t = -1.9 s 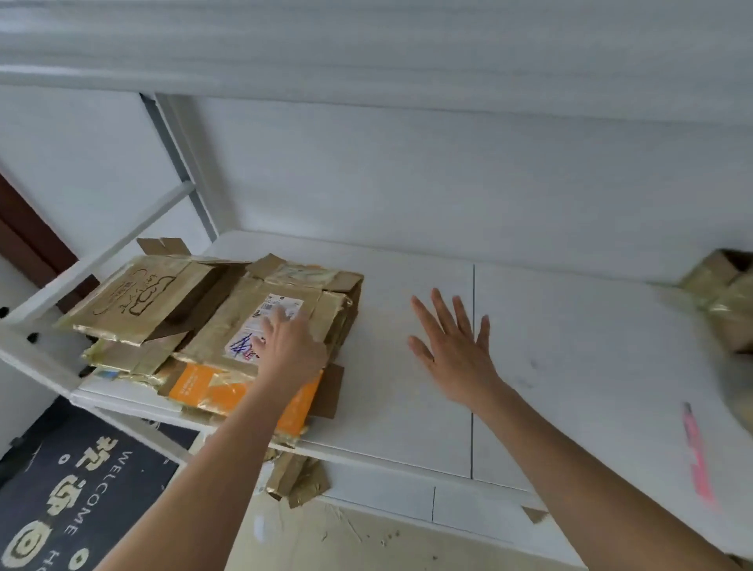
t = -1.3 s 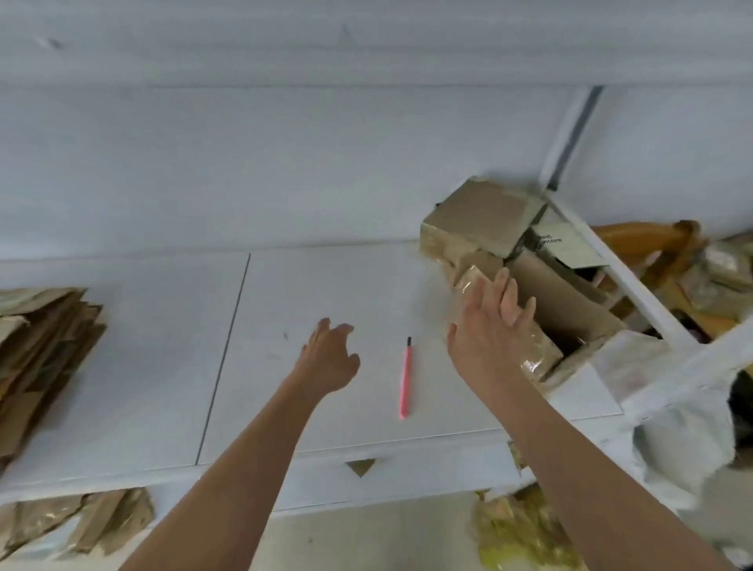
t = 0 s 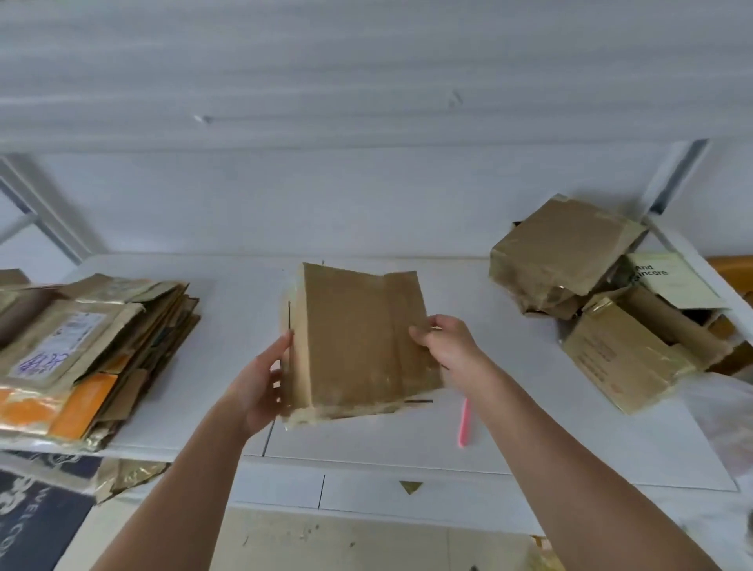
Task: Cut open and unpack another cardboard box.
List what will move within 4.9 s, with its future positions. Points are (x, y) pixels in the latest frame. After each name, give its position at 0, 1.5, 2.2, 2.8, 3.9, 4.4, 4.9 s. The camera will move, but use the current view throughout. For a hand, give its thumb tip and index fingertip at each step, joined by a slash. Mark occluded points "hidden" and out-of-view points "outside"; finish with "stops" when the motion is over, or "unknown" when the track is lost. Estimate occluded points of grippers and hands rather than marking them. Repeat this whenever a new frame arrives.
pink utility knife: (465, 421) (451, 324) (417, 335) (425, 353) (528, 400) (517, 355) (510, 360)
small cardboard box marked A222: (356, 341) (413, 392) (408, 395) (409, 394) (419, 372) (402, 378) (401, 378)
left hand: (296, 331)/(309, 358) (392, 363)/(377, 380) (383, 365)/(378, 377) (384, 366)/(378, 383) (418, 346)/(373, 311) (395, 348)/(389, 321) (431, 380)/(388, 324)
right hand: (408, 329)/(410, 332) (435, 316)/(423, 312) (395, 327)/(406, 335) (401, 349)/(418, 352) (508, 371)/(513, 381) (496, 335)/(493, 347) (485, 341)/(492, 352)

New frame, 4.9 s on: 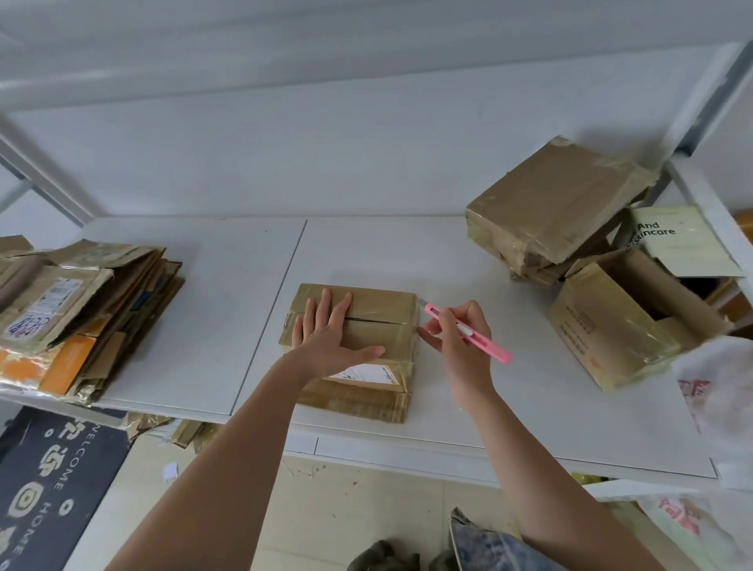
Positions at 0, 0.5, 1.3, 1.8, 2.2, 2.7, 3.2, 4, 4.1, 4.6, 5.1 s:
pink utility knife: (467, 333) (462, 332) (457, 360) (461, 384) (448, 298) (483, 336) (480, 328) (474, 316) (476, 319) (494, 344) (491, 346)
small cardboard box marked A222: (355, 347) (354, 348) (355, 348) (356, 348) (353, 347) (375, 341) (384, 363) stops
left hand: (383, 351)/(348, 291) (383, 352)/(348, 291) (383, 350)/(348, 291) (382, 351)/(347, 292) (348, 324)/(276, 314) (414, 341)/(350, 294) (396, 378)/(384, 298) (397, 373)/(380, 297) (397, 373)/(380, 297) (396, 379)/(382, 299) (392, 377)/(386, 298)
right hand: (443, 312)/(447, 324) (439, 309)/(443, 322) (432, 331)/(444, 347) (434, 355)/(446, 372) (431, 275)/(438, 285) (470, 303)/(472, 315) (453, 308)/(457, 318) (444, 302)/(452, 313) (446, 305)/(455, 316) (458, 330)/(471, 341) (456, 330)/(470, 342)

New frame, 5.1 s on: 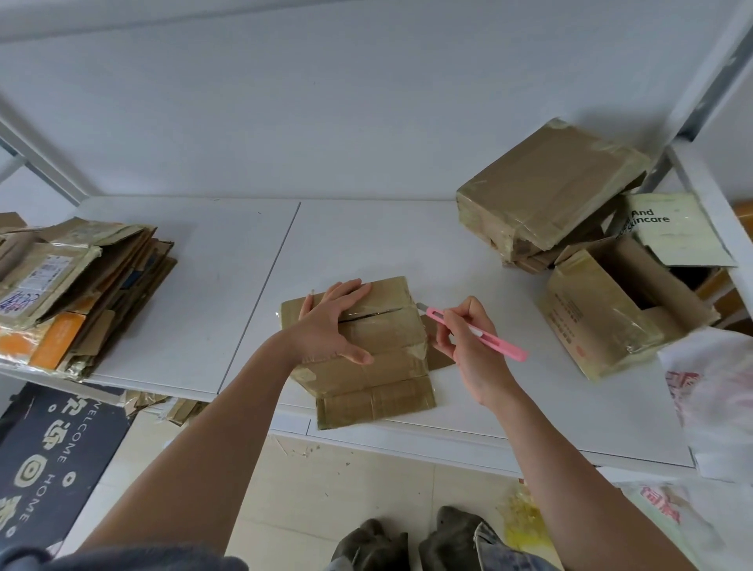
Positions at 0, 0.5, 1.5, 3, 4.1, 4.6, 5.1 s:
pink utility knife: (474, 332) (504, 353) (446, 367) stops
small cardboard box marked A222: (362, 350) (363, 353) (305, 352) (312, 345) (304, 341) (288, 305) (306, 311)
left hand: (374, 360)/(372, 281) (374, 356)/(369, 282) (293, 328)/(279, 329) (290, 325)/(270, 314) (259, 331)/(262, 325) (226, 268)/(159, 243) (279, 289)/(229, 289)
right hand: (440, 315)/(453, 327) (465, 338)/(476, 350) (328, 314)/(347, 290) (345, 327)/(334, 298) (330, 308)/(336, 285) (353, 246)/(356, 266) (354, 237)/(354, 258)

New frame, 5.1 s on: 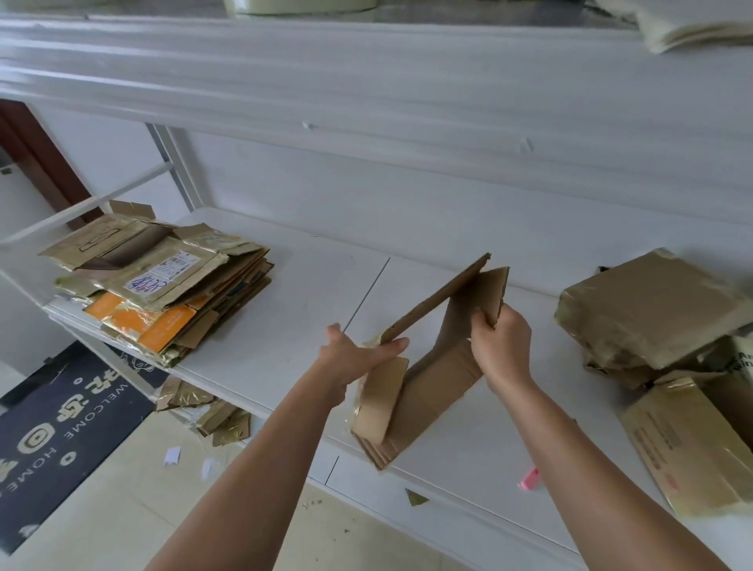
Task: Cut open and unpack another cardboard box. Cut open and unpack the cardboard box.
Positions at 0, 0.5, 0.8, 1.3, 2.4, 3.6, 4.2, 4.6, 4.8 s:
small cardboard box marked A222: (426, 365) (365, 345) (328, 380) (307, 377) outside (308, 278) stops
long taped cardboard box: (653, 312) (653, 312) (653, 312) (653, 312) (653, 312) (653, 312) (647, 305) (641, 308) (590, 285)
left hand: (409, 339)/(342, 323) (332, 368)/(324, 364) (324, 402)/(302, 399) (304, 410)/(303, 395) (124, 284)/(98, 277) (297, 306)/(290, 280) (485, 359)/(469, 328) (478, 356)/(462, 329) (449, 315)/(436, 318)
right hand: (480, 309)/(477, 329) (454, 354)/(444, 340) (407, 385)/(411, 355) (376, 427)/(387, 385) (199, 268)/(223, 252) (351, 308)/(365, 284) (623, 339)/(695, 347) (673, 332)/(671, 329) (617, 298)/(612, 298)

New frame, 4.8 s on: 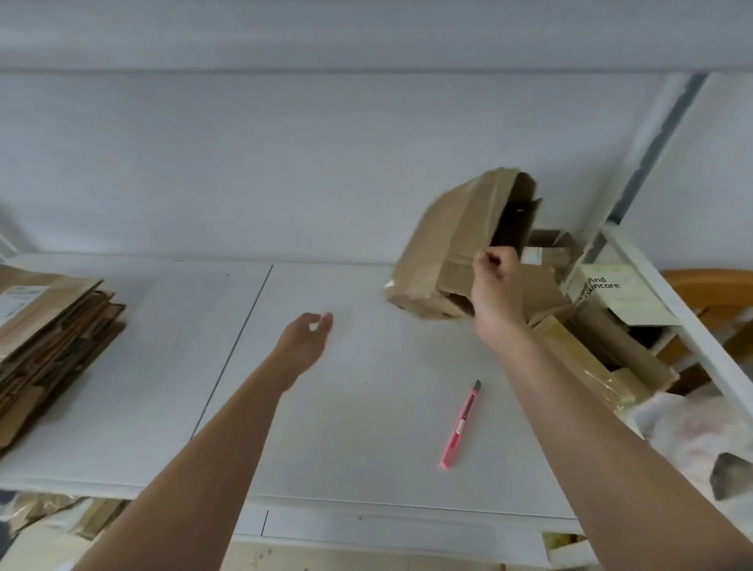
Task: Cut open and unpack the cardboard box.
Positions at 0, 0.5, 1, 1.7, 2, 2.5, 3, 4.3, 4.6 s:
pink utility knife: (460, 425) (460, 425) (456, 447) (398, 335) (338, 338) (328, 348) (350, 384) (519, 399) (516, 409)
long taped cardboard box: (461, 247) (320, 371) (333, 399) (336, 403) (334, 404) (330, 407) (330, 405) (366, 375) (363, 379)
left hand: (330, 311)/(322, 318) (309, 348)/(301, 352) (328, 384)/(300, 383) (327, 396)/(283, 377) (328, 395)/(291, 357) (295, 389)/(288, 359) (296, 389)/(293, 358) (402, 379)/(389, 335) (408, 404)/(379, 340)
right hand: (479, 253)/(476, 254) (385, 395)/(388, 399) (446, 468)/(450, 394) (375, 325)/(376, 325) (317, 330)/(319, 332) (312, 339)/(310, 341) (324, 391)/(329, 397) (494, 384)/(488, 393) (488, 387)/(486, 391)

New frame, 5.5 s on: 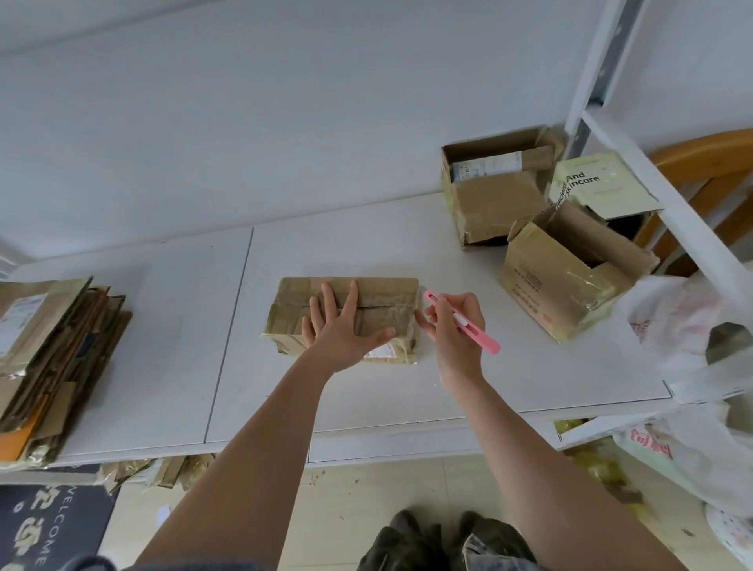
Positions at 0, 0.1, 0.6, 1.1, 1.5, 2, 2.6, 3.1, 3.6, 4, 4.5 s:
pink utility knife: (460, 321) (458, 320) (462, 324) (456, 322) (457, 341) (484, 336) (433, 333) (482, 320) (475, 328) (455, 317) (461, 316)
long taped cardboard box: (345, 318) (345, 318) (344, 318) (344, 318) (344, 316) (346, 317) (335, 343) (372, 360) (351, 350) stops
left hand: (395, 331)/(353, 281) (394, 329)/(352, 280) (395, 332)/(352, 281) (396, 332)/(354, 281) (396, 330)/(354, 279) (396, 327)/(354, 281) (336, 303)/(286, 313) (391, 363)/(377, 293) (391, 357)/(367, 291) (391, 350)/(367, 290) (391, 350)/(367, 292)
right hand: (436, 300)/(439, 307) (434, 299)/(436, 308) (439, 302)/(442, 311) (435, 302)/(442, 313) (432, 323)/(439, 332) (452, 317)/(457, 326) (411, 312)/(416, 317) (457, 299)/(461, 307) (448, 305)/(451, 313) (429, 296)/(432, 305) (429, 302)/(436, 312)

